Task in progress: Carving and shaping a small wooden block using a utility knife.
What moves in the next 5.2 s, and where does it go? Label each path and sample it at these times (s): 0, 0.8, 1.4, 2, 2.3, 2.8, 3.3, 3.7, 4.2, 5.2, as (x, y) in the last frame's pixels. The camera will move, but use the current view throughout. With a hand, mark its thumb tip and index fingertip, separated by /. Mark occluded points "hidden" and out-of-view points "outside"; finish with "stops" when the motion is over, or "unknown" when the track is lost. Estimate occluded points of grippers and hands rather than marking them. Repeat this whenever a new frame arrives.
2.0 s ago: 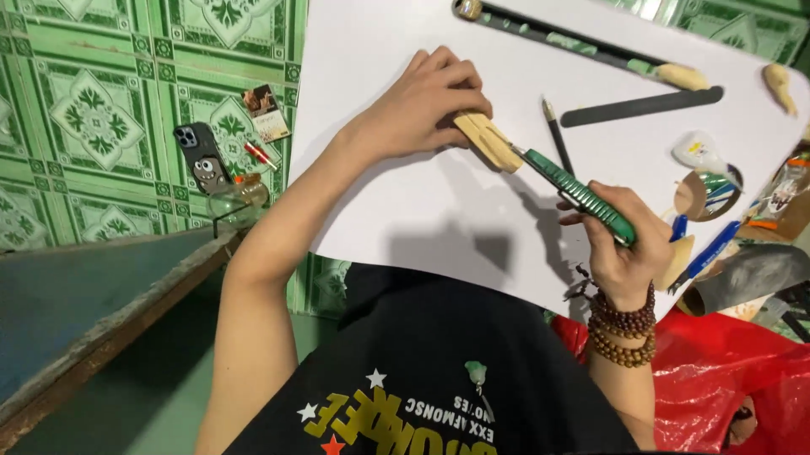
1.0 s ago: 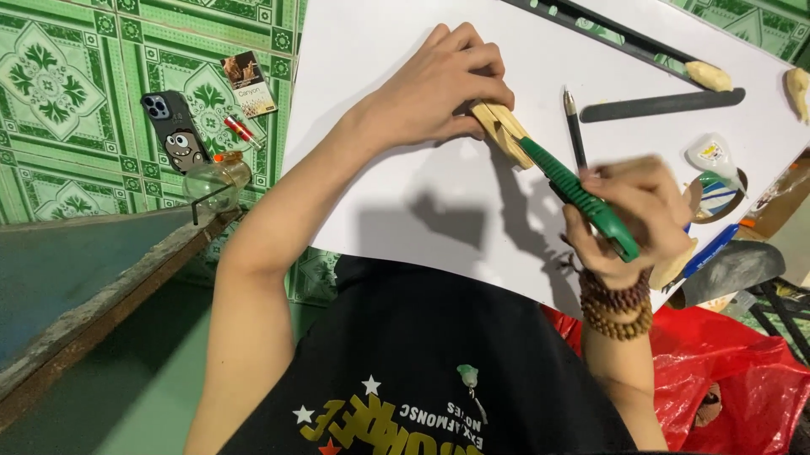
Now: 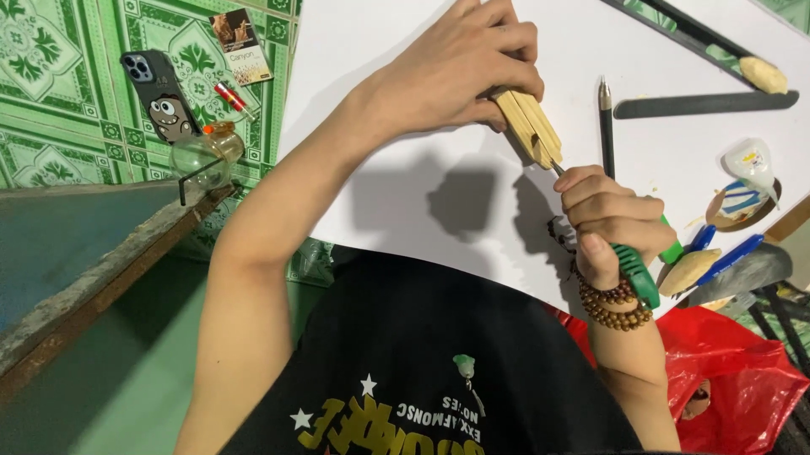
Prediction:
green utility knife: (614, 246) (622, 258) (648, 267) (746, 258) (738, 228) (726, 223) (718, 223) (689, 179) (708, 152) (614, 192)
small pale wooden block: (526, 125) (529, 127) (533, 138) (526, 135) (525, 137) (523, 144) (527, 138) (536, 120) (530, 113) (524, 111)
left hand: (510, 128)/(532, 99) (515, 122)/(531, 99) (512, 143)/(537, 109) (505, 136)/(535, 104) (504, 139)/(537, 107) (504, 147)/(523, 109) (509, 145)/(538, 98) (520, 127)/(539, 83) (514, 118)/(535, 82) (508, 119)/(542, 78)
right hand: (587, 236)/(585, 245) (601, 252)/(600, 260) (630, 266)/(612, 265) (711, 245)/(807, 253) (712, 205)/outside (738, 217)/(709, 193) (696, 215)/(699, 187) (657, 165)/(671, 130) (740, 144)/(669, 128) (558, 162)/(537, 167)

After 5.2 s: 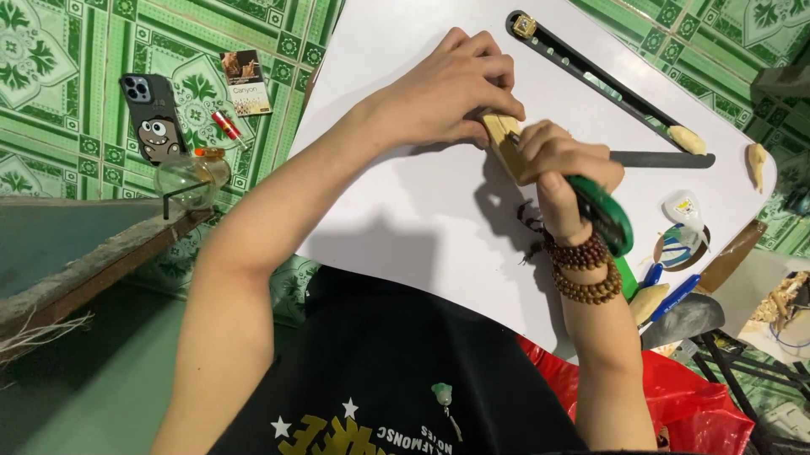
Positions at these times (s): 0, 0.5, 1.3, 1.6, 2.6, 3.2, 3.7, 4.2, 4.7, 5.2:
green utility knife: (587, 202) (570, 238) (548, 236) (545, 231) (533, 261) (535, 276) (545, 274) (592, 276) (582, 280) (581, 306)
small pale wooden block: (506, 145) (509, 159) (516, 164) (516, 162) (515, 162) (514, 162) (517, 164) (524, 165) stops
gold ring: (524, 25) (524, 25) (524, 25) (524, 25) (524, 25) (524, 25) (524, 25) (524, 25) (528, 41) (555, 159)
left hand: (493, 151)/(522, 120) (550, 91)/(536, 78) (561, 100)/(531, 106) (559, 103)/(533, 109) (550, 98)/(516, 112) (548, 98)/(518, 109) (553, 99)/(520, 111) (555, 80)/(539, 80) (524, 61)/(539, 35) (547, 158)/(568, 148)
right hand: (543, 175)/(522, 185) (533, 204)/(515, 206) (522, 210)/(516, 187) (530, 200)/(527, 182) (528, 243)/(527, 212) (523, 262)/(525, 235) (530, 255)/(536, 237) (579, 254)/(574, 234) (568, 250)/(565, 231) (559, 271)/(552, 241)

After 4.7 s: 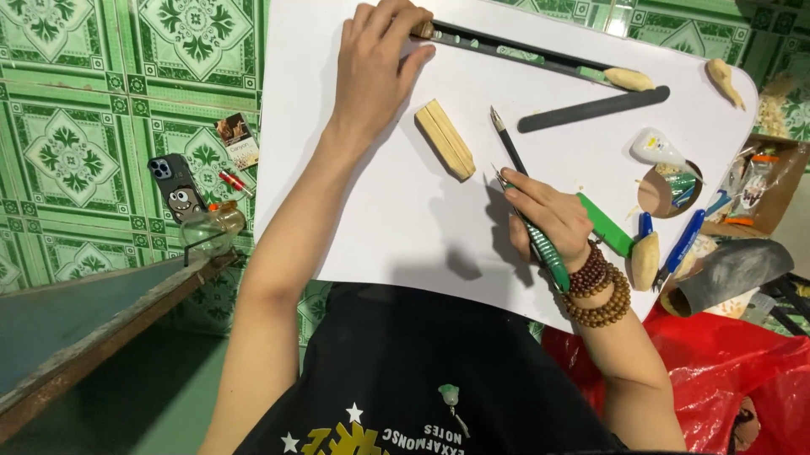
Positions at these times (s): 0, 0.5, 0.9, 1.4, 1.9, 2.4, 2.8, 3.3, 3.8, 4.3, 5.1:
green utility knife: (535, 236) (529, 261) (511, 292) (490, 313) (526, 196) (495, 177) (493, 180) (496, 182) (487, 178) (512, 204) (523, 217)
gold ring: (424, 28) (463, 126) (472, 196) (507, 249) (508, 189) (509, 125) (506, 130) (508, 131) (501, 128) hidden hidden
left hand: (429, 46)/(427, 19) (455, 126)/(471, 111) (465, 200)/(481, 197) (504, 250)/(522, 246) (428, 96)/(436, 80) (432, 153)/(450, 104) (439, 146)/(442, 121) (438, 150)/(444, 119) (436, 147)/(442, 121) stops
right hand: (514, 210)/(507, 192) (497, 231)/(487, 204) (474, 253)/(456, 234) (460, 264)/(449, 245) (501, 168)/(489, 148) (467, 153)/(457, 135) (464, 157)/(453, 141) (469, 161)/(460, 144) (461, 156)/(452, 137) (490, 182)/(485, 164) (508, 197)/(502, 183)

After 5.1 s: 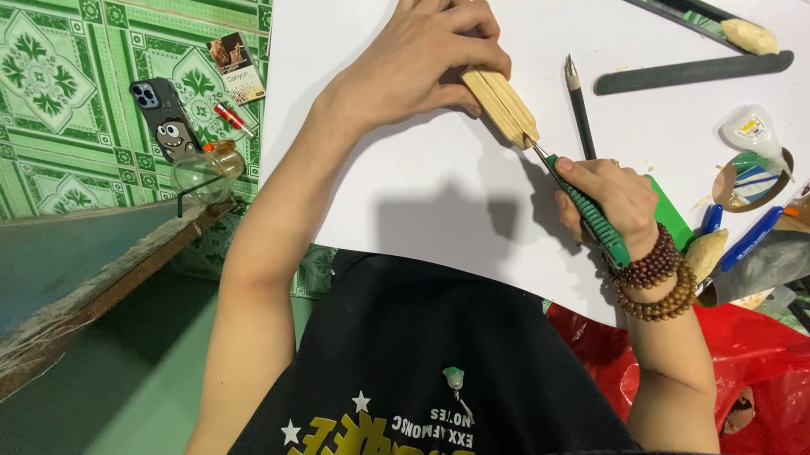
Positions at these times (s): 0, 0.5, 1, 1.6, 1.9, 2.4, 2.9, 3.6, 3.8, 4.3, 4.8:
green utility knife: (583, 203) (588, 216) (608, 227) (672, 220) (709, 283) (673, 333) (695, 331) (624, 336) (609, 324) (657, 225) (603, 199)
small pale wooden block: (501, 106) (500, 109) (499, 112) (529, 130) (516, 125) (516, 125) (516, 125) (516, 125) (516, 125) (516, 125) (505, 111)
gold ring: hidden (613, 173) (634, 177) hidden hidden hidden (561, 224) hidden hidden hidden (633, 153)
left hand: (486, 106)/(501, 74) (489, 110)/(500, 77) (489, 112)/(501, 79) (552, 144)/(569, 87) (578, 181)/(616, 168) (611, 276)/(612, 241) (564, 248)/(594, 213) (558, 244)/(596, 235) (559, 262)/(601, 239) (509, 126)/(536, 59) (498, 125)/(522, 90)
right hand: (566, 177)/(565, 161) (579, 183)/(569, 168) (590, 188)/(587, 181) (641, 236)/(685, 152) (757, 318)/(716, 217) (745, 301)/(680, 235) (637, 337)/(577, 283) (558, 347)/(507, 303) (551, 337)/(503, 295) (580, 223)/(613, 162) (560, 161)/(563, 135)

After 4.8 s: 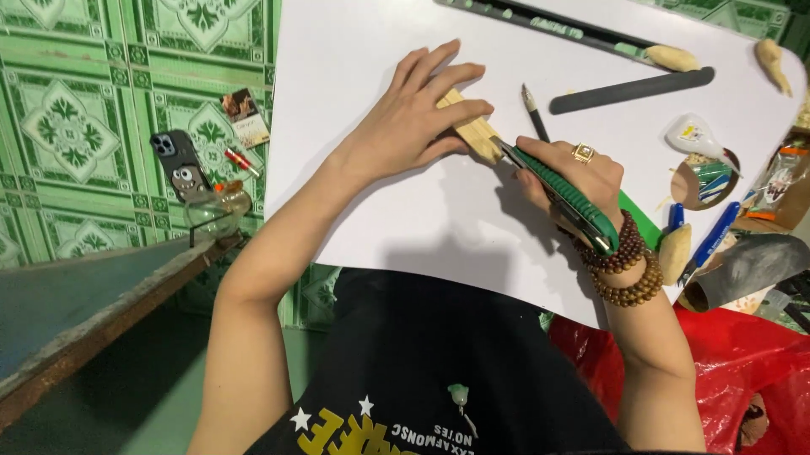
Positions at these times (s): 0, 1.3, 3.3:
green utility knife: (563, 196) (532, 214) (559, 232)
gold ring: (582, 154) (552, 172) (593, 205)
left hand: (470, 142)/(485, 110) (514, 54)/(480, 82) (491, 54)/(481, 86)
right hand: (523, 167)/(522, 144) (512, 166)/(506, 152) (534, 195)/(536, 185)

